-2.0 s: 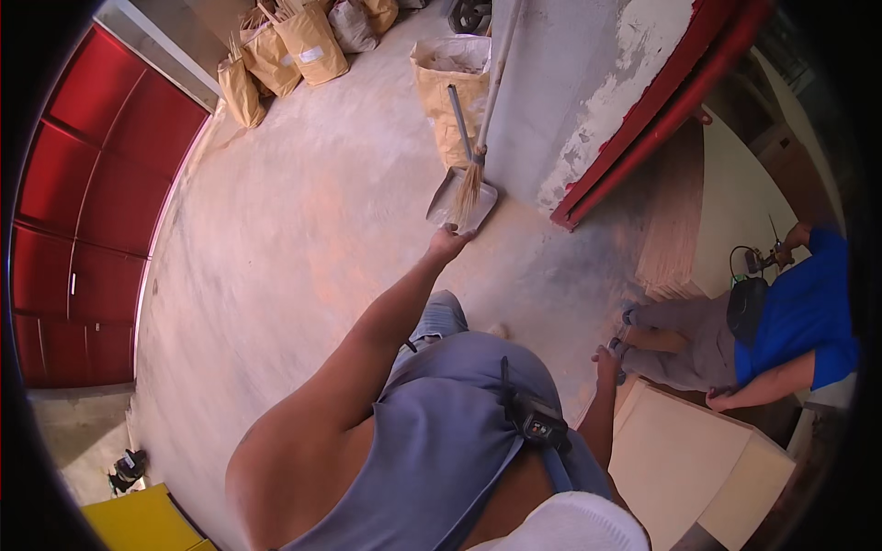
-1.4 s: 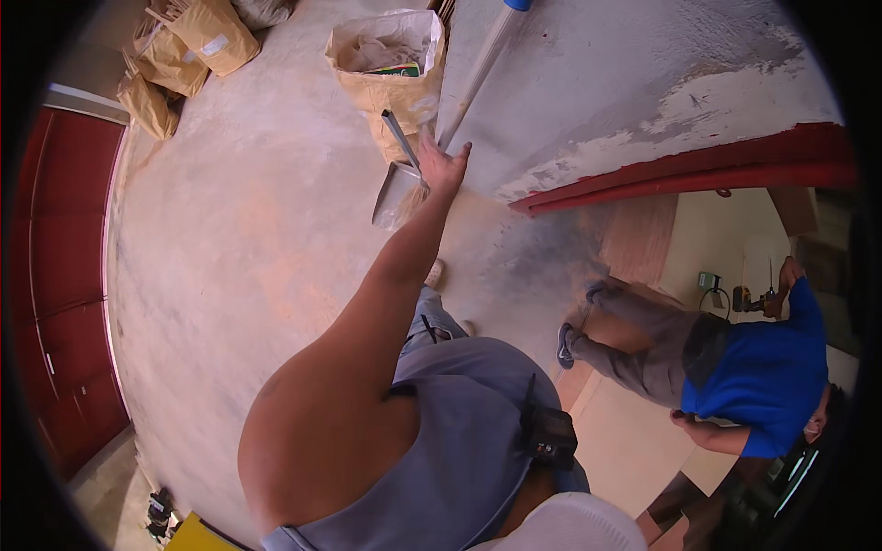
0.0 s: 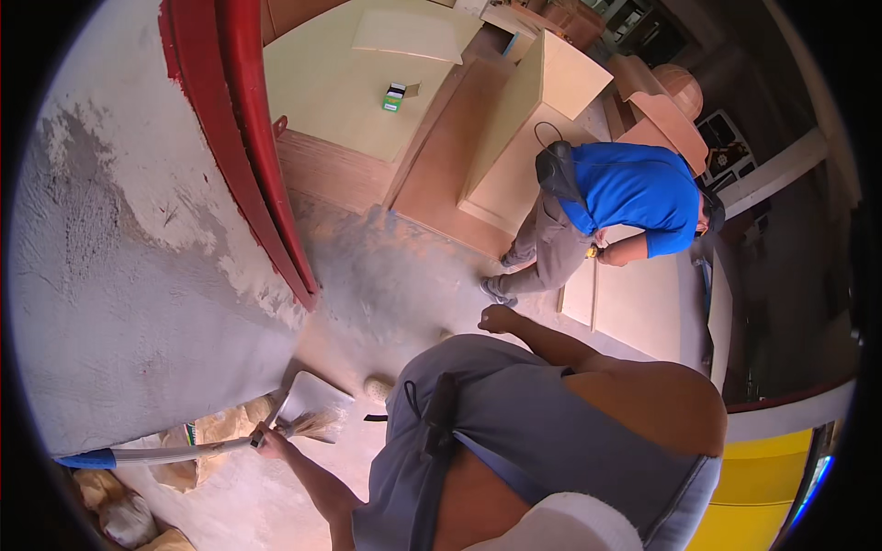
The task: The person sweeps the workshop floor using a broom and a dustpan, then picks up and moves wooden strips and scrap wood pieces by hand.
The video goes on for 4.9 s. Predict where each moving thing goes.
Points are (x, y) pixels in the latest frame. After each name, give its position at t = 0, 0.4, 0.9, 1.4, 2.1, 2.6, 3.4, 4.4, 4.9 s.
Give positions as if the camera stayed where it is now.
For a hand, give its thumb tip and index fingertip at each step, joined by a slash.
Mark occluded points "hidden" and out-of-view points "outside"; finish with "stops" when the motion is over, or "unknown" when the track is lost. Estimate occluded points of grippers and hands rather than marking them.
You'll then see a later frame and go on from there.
stick broom with long grey handle and blue grip: (214, 448) (230, 471) (330, 229) (469, 45) outside outside (148, 24) (117, 28) (114, 48)
metal dustpan with long handle: (311, 408) (335, 397) (361, 367) (401, 247) (298, 135) (284, 138) (187, 116) (158, 93) (147, 105)
left hand: (258, 421)/(257, 428) (275, 433)/(275, 441) (385, 258)/(384, 262) (494, 59)/(483, 64) outside outside (162, 7)/(160, 12) (127, 21)/(126, 23) (120, 42)/(119, 44)
right hand: (481, 327)/(489, 327) (471, 310)/(475, 307) (431, 282)/(420, 264) (444, 148)/(424, 127) outside (278, 22)/(274, 13) (246, 79)/(250, 80) (241, 84)/(245, 85) (223, 49)/(226, 50)

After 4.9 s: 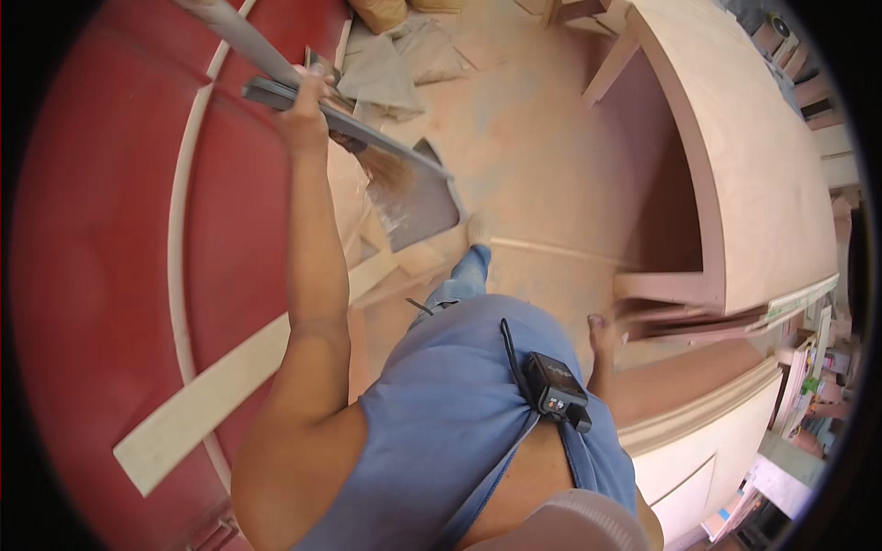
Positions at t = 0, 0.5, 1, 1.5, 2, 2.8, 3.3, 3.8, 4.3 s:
stick broom with long grey handle and blue grip: (287, 74) outside outside outside outside outside outside outside outside
metal dustpan with long handle: (413, 200) (459, 79) outside outside outside outside outside outside outside
left hand: (315, 69)/(309, 82) (454, 6)/(447, 15) outside outside outside outside outside outside outside
right hand: (591, 317)/(594, 319) (602, 199)/(603, 205) (575, 24)/(578, 25) outside outside outside outside outside outside

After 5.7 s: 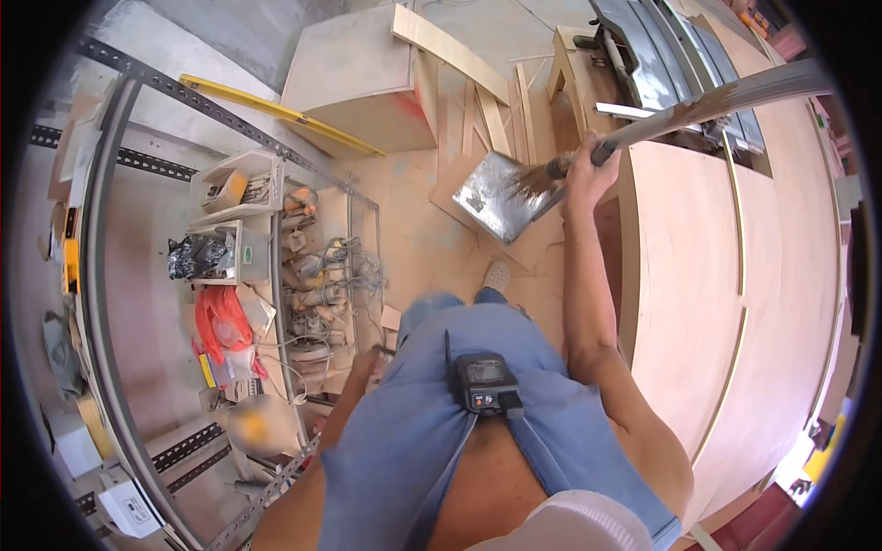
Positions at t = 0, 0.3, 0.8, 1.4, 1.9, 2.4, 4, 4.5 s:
stick broom with long grey handle and blue grip: (641, 131) (635, 44) outside outside outside outside outside outside
metal dustpan with long handle: (500, 196) (503, 115) (483, 17) outside outside outside outside outside
light wooden plank: (449, 52) (449, 52) (449, 52) (430, 59) (430, 66) (422, 61) hidden hidden
left hand: (378, 342)/(380, 351) (399, 271)/(401, 279) (386, 73)/(378, 83) (399, 31)/(389, 34) (398, 42)/(388, 45) (380, 36)/(360, 41) outside outside
right hand: (589, 135)/(592, 142) (591, 44)/(596, 54) outside outside outside outside outside outside

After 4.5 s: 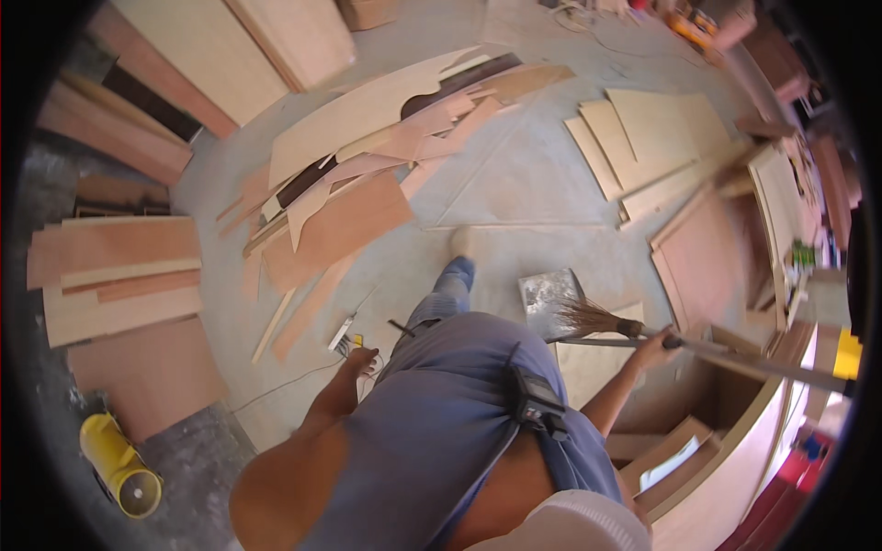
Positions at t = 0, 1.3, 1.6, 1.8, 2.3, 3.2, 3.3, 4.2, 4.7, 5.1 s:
stick broom with long grey handle and blue grip: (703, 347) (682, 19) outside outside outside outside outside outside outside outside
metal dustpan with long handle: (554, 303) (601, 38) outside outside outside (618, 35) (619, 44) outside hidden hidden
left hand: (378, 348)/(375, 355) (486, 113)/(479, 121) (534, 28)/(528, 28) outside outside outside outside outside outside outside
right hand: (672, 322)/(671, 331) (664, 15)/(667, 19) outside outside outside (657, 28)/(657, 33) (659, 39)/(660, 45) outside outside outside

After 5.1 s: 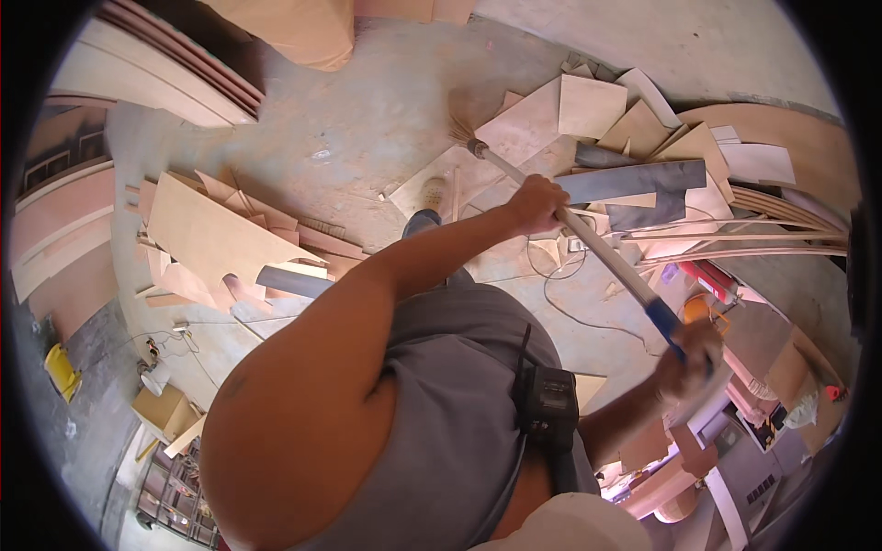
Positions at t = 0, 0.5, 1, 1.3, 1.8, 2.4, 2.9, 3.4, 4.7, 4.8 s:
stick broom with long grey handle and blue grip: (572, 220) (623, 131) (656, 111) (666, 150) (659, 120) (622, 137) (606, 69) (599, 60) (458, 31) (426, 50)
left hand: (565, 217)/(564, 205) (610, 132)/(606, 119) (638, 121)/(628, 111) (622, 142)/(619, 133) (626, 118)/(619, 109) (601, 147)/(591, 135) (591, 82)/(587, 70) (575, 70)/(560, 64) (460, 42)/(442, 51) (430, 56)/(417, 64)
right hand: (698, 355)/(689, 347) (683, 201)/(683, 198) (745, 206)/(742, 213) (765, 229)/(761, 231) (763, 173)/(758, 175) (744, 177)/(739, 185) (721, 140)/(718, 137) (772, 152)/(757, 149) (621, 30)/(611, 32) (537, 39)/(529, 38)

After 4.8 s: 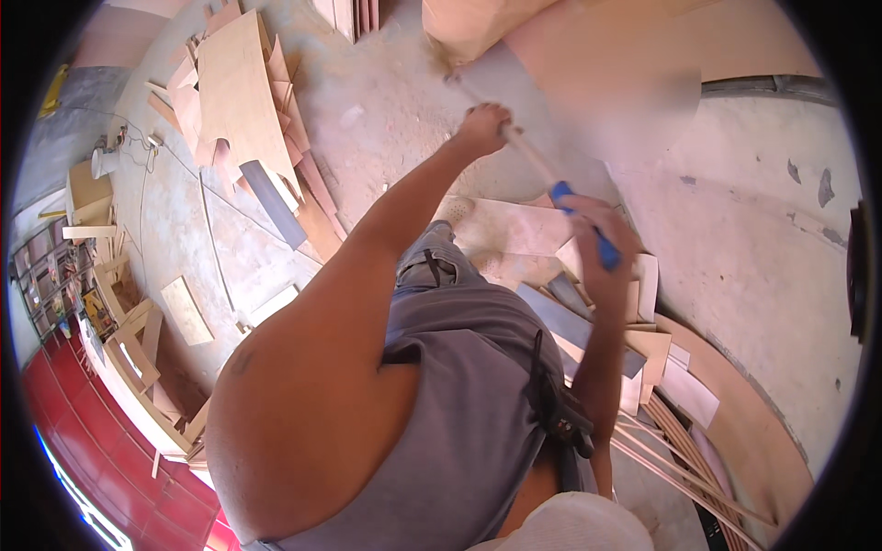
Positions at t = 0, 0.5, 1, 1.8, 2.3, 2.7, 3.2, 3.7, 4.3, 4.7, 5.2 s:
stick broom with long grey handle and blue grip: (521, 142) (464, 97) (552, 194) (516, 282) (583, 280) (421, 237) (488, 315) (403, 326) (412, 295) (417, 295) (371, 213)
left hand: (520, 137)/(505, 133) (469, 95)/(459, 87) (557, 192)/(536, 181) (507, 249)/(495, 238) (581, 243)/(579, 231) (443, 206)/(434, 197) (518, 298)/(521, 283) (418, 301)/(416, 288) (434, 274)/(425, 259) (449, 275)/(443, 263) (405, 200)/(398, 194)
right hand: (595, 226)/(591, 220) (513, 168)/(510, 152) (679, 375)/(676, 366) (568, 399)/(569, 392) (575, 422)/(583, 404) (423, 341)/(424, 334) (413, 444)/(424, 443) (402, 464)/(408, 457) (412, 399)/(410, 394) (409, 487)/(426, 474) (383, 319)/(385, 309)

